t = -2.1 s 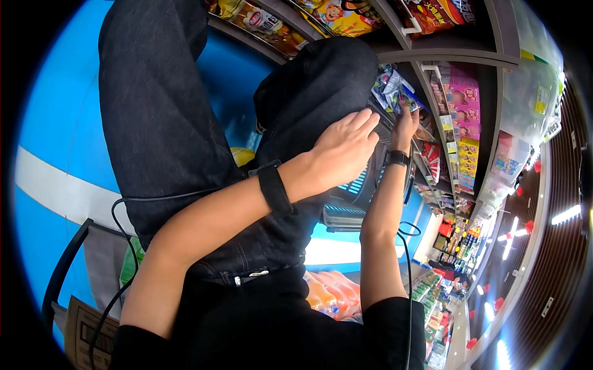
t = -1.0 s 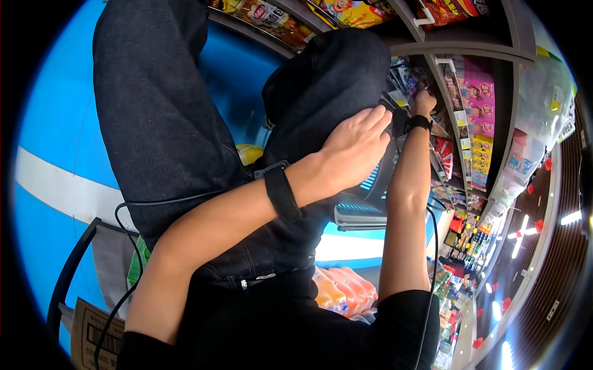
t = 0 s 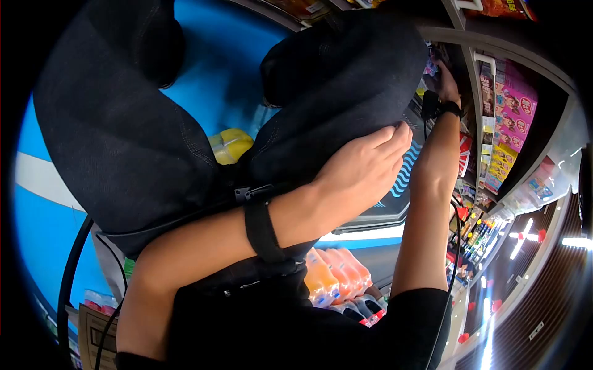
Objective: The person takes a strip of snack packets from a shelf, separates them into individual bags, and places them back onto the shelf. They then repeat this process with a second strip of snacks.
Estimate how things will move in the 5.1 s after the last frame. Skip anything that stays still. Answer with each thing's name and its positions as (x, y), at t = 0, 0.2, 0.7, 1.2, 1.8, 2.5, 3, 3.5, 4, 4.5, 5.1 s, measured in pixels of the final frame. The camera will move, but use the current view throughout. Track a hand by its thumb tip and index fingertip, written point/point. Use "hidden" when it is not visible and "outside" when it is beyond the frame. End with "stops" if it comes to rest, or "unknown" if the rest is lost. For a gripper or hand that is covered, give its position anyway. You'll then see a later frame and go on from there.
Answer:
strip of blueberry candy packets: (432, 69) (431, 62) (436, 70) (429, 57) (427, 55) (430, 57) (428, 55) (427, 57) (430, 63) (431, 62) (464, 91)
left hand: (383, 169)/(394, 144) (385, 169)/(393, 143) (386, 170)/(394, 145) (387, 171)/(391, 148) (387, 170)/(391, 147) (386, 173)/(393, 149) (384, 175)/(389, 152) (383, 174)/(390, 150) (384, 176)/(390, 152) (383, 180)/(386, 162) (384, 178)/(391, 164)
right hand: (434, 59)/(430, 60) (433, 62)/(432, 67) (433, 74)/(431, 72) (436, 53)/(436, 44) (441, 45)/(436, 41) (448, 68)/(447, 62) (441, 58)/(444, 53) (437, 52)/(446, 48) (459, 77)/(454, 78) (424, 107)/(431, 109) (486, 118)/(487, 120)

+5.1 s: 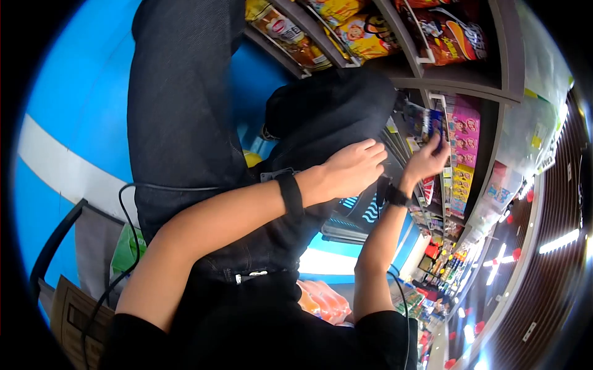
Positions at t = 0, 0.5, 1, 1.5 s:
strip of blueberry candy packets: (422, 120) (456, 183) (446, 228) (465, 120)
left hand: (369, 177)/(372, 169) (381, 173)/(402, 136) (374, 175)/(400, 139) (403, 103)/(402, 83)
right hand: (437, 135)/(438, 137) (512, 249)/(509, 267) (515, 254)/(514, 269) (532, 243)/(532, 251)

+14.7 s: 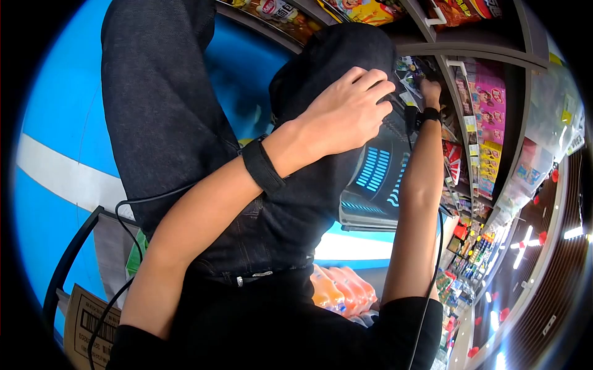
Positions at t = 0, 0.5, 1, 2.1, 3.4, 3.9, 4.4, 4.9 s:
strip of blueberry candy packets: hidden hidden hidden hidden hidden hidden (372, 160) (423, 170)
clear plastic bag: hidden hidden hidden hidden hidden (359, 150) (374, 162) (435, 183)
left hand: (379, 120)/(381, 109) (379, 120)/(380, 109) (379, 119)/(381, 108) (380, 117)/(380, 109) (380, 116)/(379, 109) (381, 116)/(379, 110) (379, 117)/(381, 106) (387, 135)/(394, 120)
right hand: (415, 75)/(424, 83) (411, 74)/(428, 82) (415, 74)/(427, 84) (435, 74)/(433, 74) (347, 145)/(347, 141) (334, 147)/(335, 142) (380, 159)/(375, 167) (481, 208)/(472, 223)

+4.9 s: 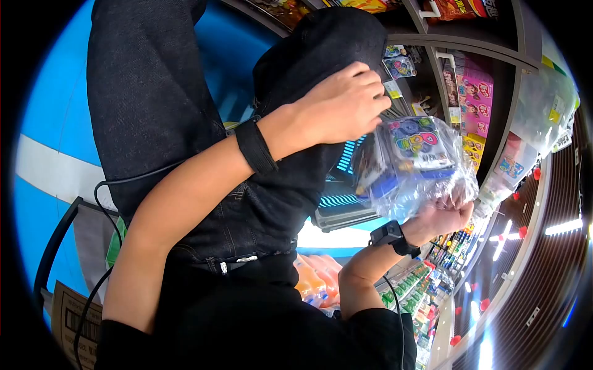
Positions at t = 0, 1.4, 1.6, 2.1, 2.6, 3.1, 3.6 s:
strip of blueberry candy packets: (410, 155) (377, 122) (362, 193) (364, 196) (364, 90) (318, 76) (335, 95)
clear plastic bag: (422, 168) (381, 115) (367, 114) hidden hidden hidden hidden
left hand: (375, 118)/(383, 103) (388, 151)/(378, 147) (387, 176)/(377, 174) (399, 181)/(378, 174) (346, 52)/(372, 50) outside unknown
right hand: (467, 195)/(459, 209) (394, 139)/(392, 140) (379, 150)/(382, 141) (347, 146)/(351, 131) (342, 143)/(342, 124) (343, 136)/(329, 131) (343, 183)/(333, 177)

